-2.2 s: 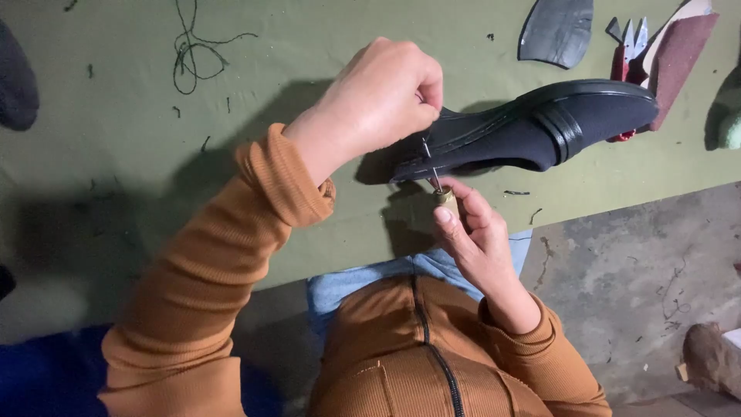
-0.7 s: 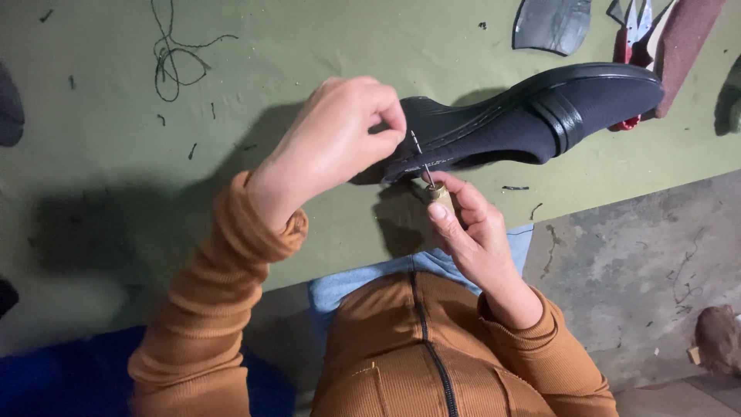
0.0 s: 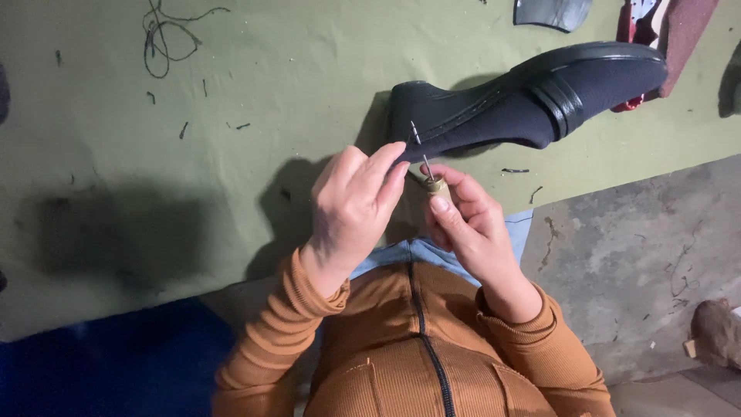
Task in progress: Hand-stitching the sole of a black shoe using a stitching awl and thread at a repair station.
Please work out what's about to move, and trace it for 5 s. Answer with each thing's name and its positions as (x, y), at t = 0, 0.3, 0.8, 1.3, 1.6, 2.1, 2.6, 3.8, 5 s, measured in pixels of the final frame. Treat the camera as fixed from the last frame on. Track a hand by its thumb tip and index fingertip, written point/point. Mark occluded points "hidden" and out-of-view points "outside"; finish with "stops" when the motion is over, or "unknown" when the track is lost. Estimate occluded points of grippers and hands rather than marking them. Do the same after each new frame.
black loafer shoe: (527, 102) (522, 106) (519, 107) (517, 109) (517, 104) (515, 81) (518, 69) (520, 65) (527, 83)
stitching awl: (435, 188) (436, 192) (443, 202) (449, 216) (451, 209) (468, 166) (490, 155) (501, 165) (478, 176)
black stitching thread: (418, 151) (424, 165) (434, 188) stops
left hand: (402, 162)/(401, 144) (410, 165)/(406, 156) (410, 159)/(404, 154) (408, 158)/(402, 153) (408, 149)/(402, 143) (404, 95)/(405, 88) (402, 84)/(407, 75) (434, 80)/(428, 43) (418, 89)/(427, 109)
right hand: (437, 200)/(424, 171) (447, 202)/(419, 179) (442, 216)/(443, 182) (459, 227)/(435, 207) (449, 225)/(447, 192) (475, 184)/(479, 154) (500, 172)/(502, 141) (507, 181)/(510, 152) (488, 193)/(488, 164)

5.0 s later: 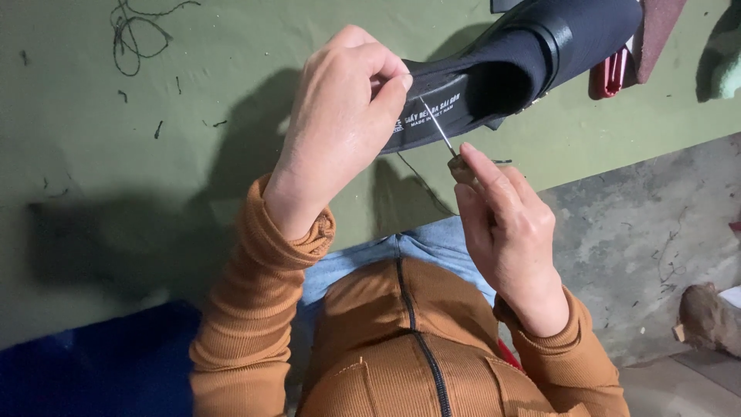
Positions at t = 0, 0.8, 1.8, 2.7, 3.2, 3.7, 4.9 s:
stitching awl: (459, 166) (457, 161) (452, 161) (444, 166) (460, 158) (463, 166) (437, 175)
left hand: (393, 77)/(403, 98) (400, 80)/(401, 91) (404, 101)/(400, 88) (395, 98)/(400, 99) (405, 109)/(400, 100) (401, 123)/(399, 114) (394, 131)/(395, 124)
right hand: (469, 183)/(467, 153) (466, 178)/(462, 144) (464, 181)/(459, 144) (454, 179)/(441, 148) (467, 176)/(460, 140) (465, 185)/(470, 153) (446, 190)/(428, 171)

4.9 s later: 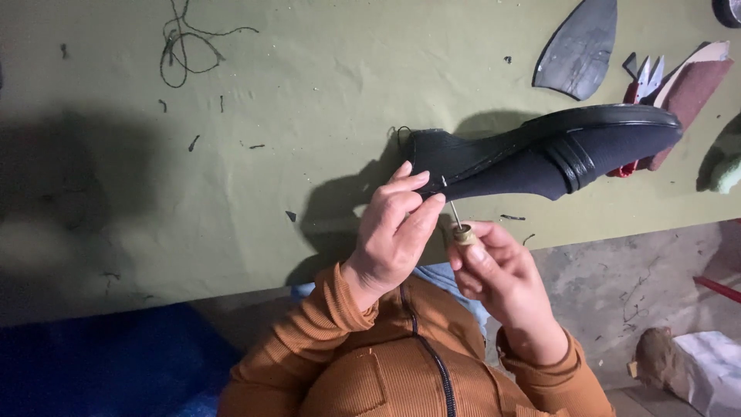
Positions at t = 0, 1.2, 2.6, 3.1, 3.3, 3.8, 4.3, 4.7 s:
black stitching thread: (401, 134) (437, 135) (422, 144) (436, 108) (441, 96) (451, 71) (432, 48) (425, 64)
left hand: (437, 199)/(441, 195) (395, 155)/(419, 140) (427, 158)/(447, 116) unknown
right hand: (470, 251)/(454, 228) (461, 241)/(458, 216) (464, 244)/(457, 217) (462, 241)/(459, 212) (462, 240)/(459, 213) (466, 246)/(459, 221) (465, 245)/(458, 218) (466, 243)/(455, 215)

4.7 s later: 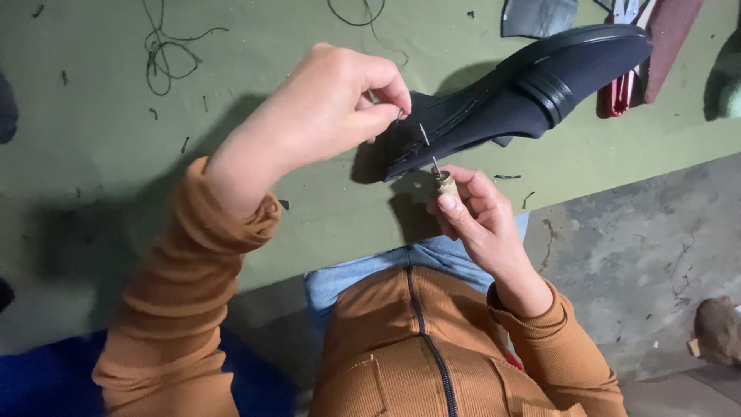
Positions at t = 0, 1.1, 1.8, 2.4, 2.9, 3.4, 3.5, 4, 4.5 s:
black loafer shoe: (514, 100) (514, 100) (514, 100) (514, 100) (514, 100) (514, 100) (514, 100) (508, 78) (510, 81)
stitching awl: (445, 183) (444, 183) (444, 184) (445, 181) (443, 182) (444, 182) (443, 181) (438, 165) (444, 169)
left hand: (387, 108)/(401, 121) (388, 126)/(393, 124) (407, 104)/(414, 125) (369, 116)/(371, 143) (390, 92)/(398, 123) (397, 133)/(397, 143) (393, 133)/(394, 144) (416, 135)/(408, 98) (423, 137)/(419, 112)
right hand: (446, 197)/(435, 174) (446, 197)/(436, 174) (447, 197)/(435, 176) (446, 197)/(433, 174) (443, 197)/(434, 176) (445, 196)/(435, 175) (444, 196)/(432, 175) (448, 176)/(426, 146) (456, 181)/(432, 150)

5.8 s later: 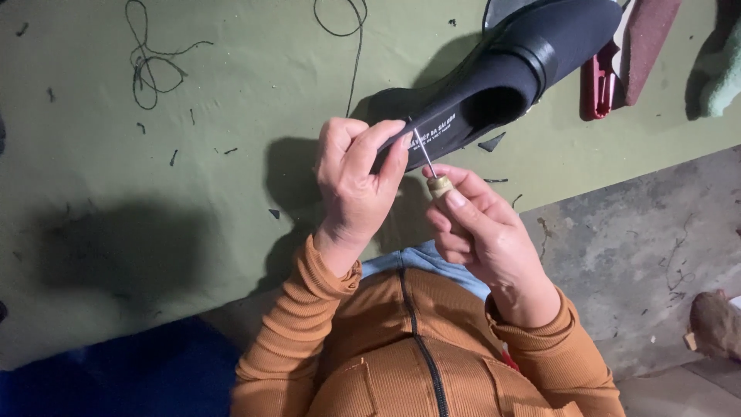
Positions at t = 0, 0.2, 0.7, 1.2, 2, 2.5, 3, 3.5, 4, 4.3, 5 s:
black loafer shoe: (493, 81) (492, 83) (490, 79) (491, 79) (483, 84) (479, 83) (483, 79) (487, 78) (480, 81) (478, 74) (475, 114)
stitching awl: (438, 185) (441, 188) (439, 189) (445, 186) (464, 177) (470, 171) (478, 170) (481, 173) (583, 83) (525, 24) (510, 177)
left hand: (403, 136)/(401, 124) (402, 135)/(399, 123) (399, 127)/(399, 114) (402, 126)/(401, 110) (402, 133)/(398, 121) (396, 130)/(396, 120) (397, 129)/(398, 113) (398, 126)/(400, 112) (387, 119)/(395, 107) (387, 79)/(395, 74) (349, 139)/(358, 121)
right hand: (451, 196)/(427, 168) (457, 201)/(428, 174) (442, 208)/(444, 172) (454, 203)/(450, 168) (472, 195)/(459, 176) (478, 185)/(473, 168) (487, 188)/(504, 168) (489, 191)/(502, 173) (540, 92)/(556, 46) (519, 48)/outside (498, 157)/(502, 142)

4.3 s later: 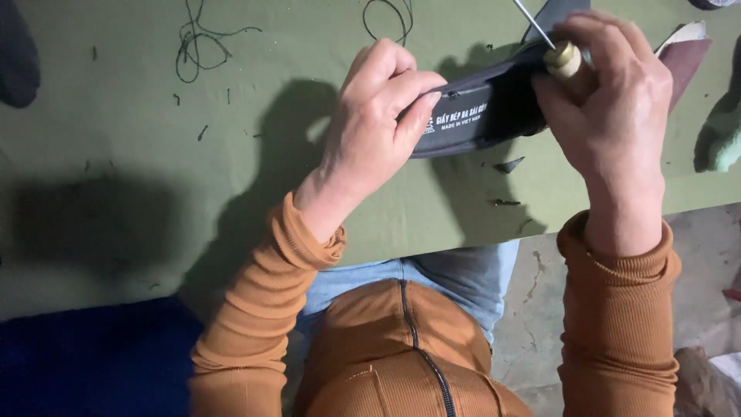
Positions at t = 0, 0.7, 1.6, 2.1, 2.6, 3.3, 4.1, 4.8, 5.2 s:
black loafer shoe: (509, 98) (496, 132) (491, 137) (492, 129) (487, 138) (500, 143) (469, 158) (467, 186) (471, 183)
stitching awl: (562, 58) (529, 197) (530, 207) (540, 185) (569, 135) (577, 92) (531, 140) (517, 239) (514, 236)
black stitching thread: (399, 25) (399, 25) (399, 25) (399, 25) (399, 25) (405, 81) (327, 96) stops
left hand: (433, 86)/(440, 84) (381, 140)/(395, 123) (364, 54)/(429, 50) (267, 51)/(287, 48) (351, 104)/(399, 102) (360, 72)/(383, 66) (343, 161)/(363, 126) (338, 176)/(357, 159) (337, 149)/(351, 143)
right hand: (553, 79)/(559, 31) (518, 178)/(527, 163) (530, 188)/(535, 171) (529, 164)/(547, 137) (557, 138)/(569, 103) (544, 117)/(549, 104) (509, 134)/(517, 118) (493, 205)/(508, 200) (500, 211)/(508, 196)

